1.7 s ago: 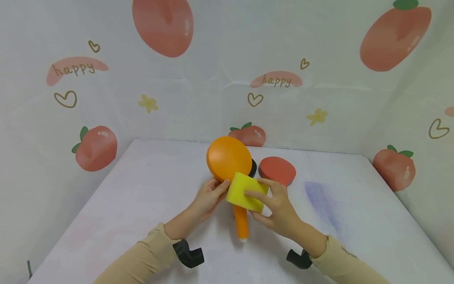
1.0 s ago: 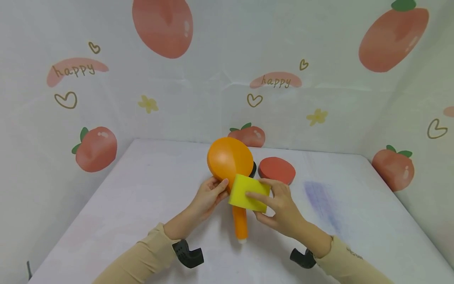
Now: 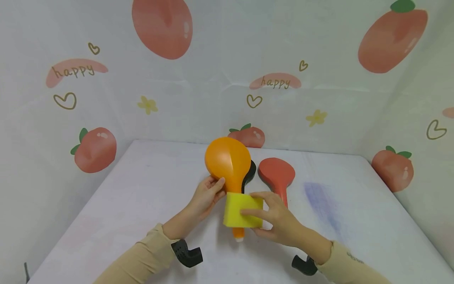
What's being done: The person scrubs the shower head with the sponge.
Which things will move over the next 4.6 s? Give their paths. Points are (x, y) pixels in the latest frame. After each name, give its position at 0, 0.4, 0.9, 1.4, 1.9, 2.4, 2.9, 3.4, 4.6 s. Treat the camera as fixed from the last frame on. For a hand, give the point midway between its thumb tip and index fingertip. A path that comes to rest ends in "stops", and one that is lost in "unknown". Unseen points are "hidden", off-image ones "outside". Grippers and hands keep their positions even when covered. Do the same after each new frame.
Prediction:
orange shower head: (231, 174) (230, 174) (234, 175) (231, 172) (232, 172) (232, 171) (229, 166) (227, 162) (206, 147)
yellow sponge: (243, 211) (245, 215) (251, 192) (245, 226) (247, 204) (249, 192) (248, 201) (247, 196) (251, 202)
left hand: (223, 178) (221, 177) (226, 179) (221, 174) (221, 174) (221, 173) (218, 169) (216, 165) (197, 150)
right hand: (243, 223) (248, 225) (252, 204) (251, 233) (251, 215) (252, 206) (252, 211) (249, 202) (251, 208)

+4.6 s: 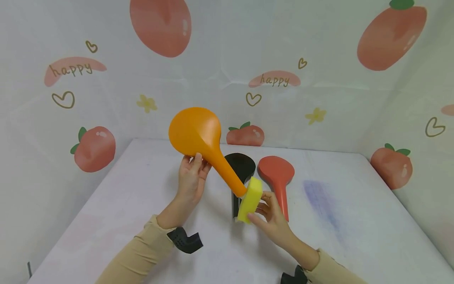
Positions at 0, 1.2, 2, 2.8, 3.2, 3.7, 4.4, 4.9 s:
orange shower head: (206, 145) (206, 153) (206, 173) (201, 176) stops
yellow sponge: (250, 200) (257, 193) (278, 185) stops
left hand: (197, 149) (198, 156) (195, 172) (190, 174) (186, 174) (196, 164) (234, 189) (234, 194)
right hand: (250, 207) (258, 195) (278, 188) (280, 190) (280, 190) stops

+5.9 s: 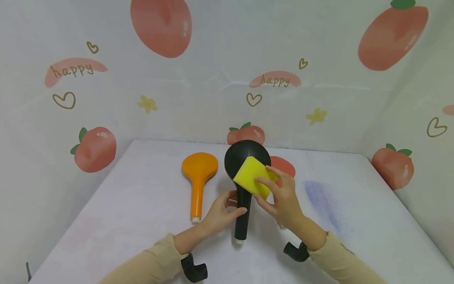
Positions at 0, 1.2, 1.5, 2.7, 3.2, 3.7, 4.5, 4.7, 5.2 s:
black shower head: (243, 176) (243, 182) (244, 183) (246, 184) (246, 185) stops
yellow sponge: (255, 178) (264, 165) (268, 163) (271, 154) (264, 154) (261, 148) (250, 153) (254, 149) (246, 162)
right hand: (254, 188) (263, 175) (264, 174) (270, 165) (265, 164) (261, 160) (251, 165) (253, 163) (247, 177)

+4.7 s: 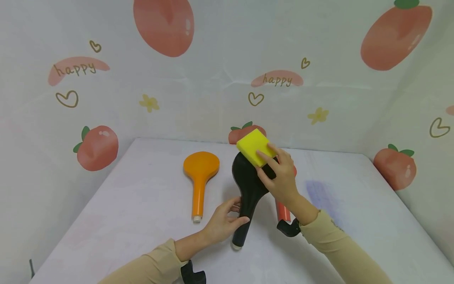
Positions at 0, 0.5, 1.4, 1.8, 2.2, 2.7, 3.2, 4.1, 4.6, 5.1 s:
yellow sponge: (256, 148) (248, 162) (252, 173) (253, 180) (272, 165) (260, 181) (266, 175) (270, 168) (277, 158) (282, 152)
left hand: (246, 210) (245, 210) (244, 208) (241, 204) stops
right hand: (254, 163) (249, 176) (254, 189) (257, 196) (274, 180) (265, 196) (269, 189) (276, 182) (285, 169) (290, 158)

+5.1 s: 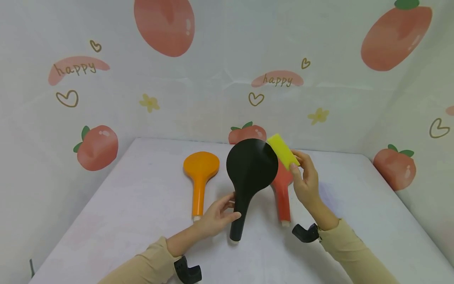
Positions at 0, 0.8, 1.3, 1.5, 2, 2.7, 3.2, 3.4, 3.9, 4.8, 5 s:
black shower head: (248, 181) (254, 187) (253, 185) (255, 187) (255, 189) (255, 191) (254, 193) (253, 195) (251, 196) (258, 187) (253, 191)
yellow sponge: (282, 152) (286, 147) (287, 147) (282, 145) (281, 147) (276, 150) (267, 153) (262, 157) (255, 162) (241, 183) (247, 178)
right hand: (290, 158) (298, 150) (299, 148) (295, 145) (292, 147) (280, 154) (266, 162) (261, 167) (254, 175) (240, 199) (247, 194)

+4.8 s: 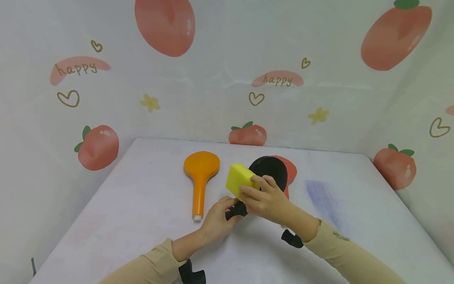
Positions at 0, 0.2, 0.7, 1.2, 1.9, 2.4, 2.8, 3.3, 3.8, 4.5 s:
black shower head: (258, 186) (253, 191) (242, 180) (244, 180) (245, 190) (249, 195) stops
yellow sponge: (242, 182) (247, 177) (266, 166) (272, 163) (257, 168) (251, 171) (250, 175) (261, 163) (248, 174) (253, 174)
left hand: (241, 211) (241, 208) (235, 198) (240, 199) (247, 213) stops
right hand: (241, 198) (248, 193) (270, 181) (276, 177) (261, 182) (256, 184) (249, 188) (259, 175) (249, 186) (252, 186)

